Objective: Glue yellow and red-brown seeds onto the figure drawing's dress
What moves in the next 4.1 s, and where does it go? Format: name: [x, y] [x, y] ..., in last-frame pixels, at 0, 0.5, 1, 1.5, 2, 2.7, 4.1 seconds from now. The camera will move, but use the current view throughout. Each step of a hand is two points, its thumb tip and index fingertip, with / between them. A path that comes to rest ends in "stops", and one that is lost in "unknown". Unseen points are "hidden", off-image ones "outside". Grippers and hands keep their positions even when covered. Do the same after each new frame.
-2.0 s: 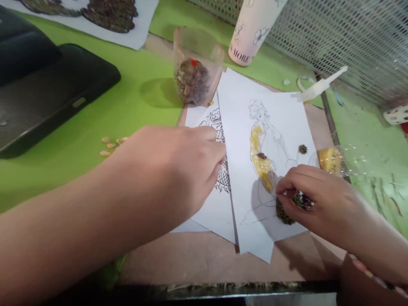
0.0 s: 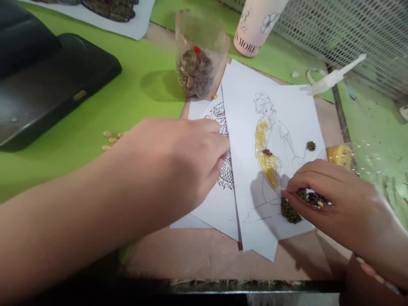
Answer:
left hand: [221, 160]/[207, 170] [215, 161]/[211, 166] [204, 162]/[206, 169] [189, 162]/[194, 174] [184, 160]/[190, 173] [187, 160]/[191, 172] [191, 161]/[190, 172]
right hand: [290, 188]/[292, 198] [302, 182]/[294, 183] [254, 209]/[250, 214] [236, 193]/[236, 204] [234, 201]/[229, 207] [221, 199]/[222, 208] [219, 196]/[220, 202]

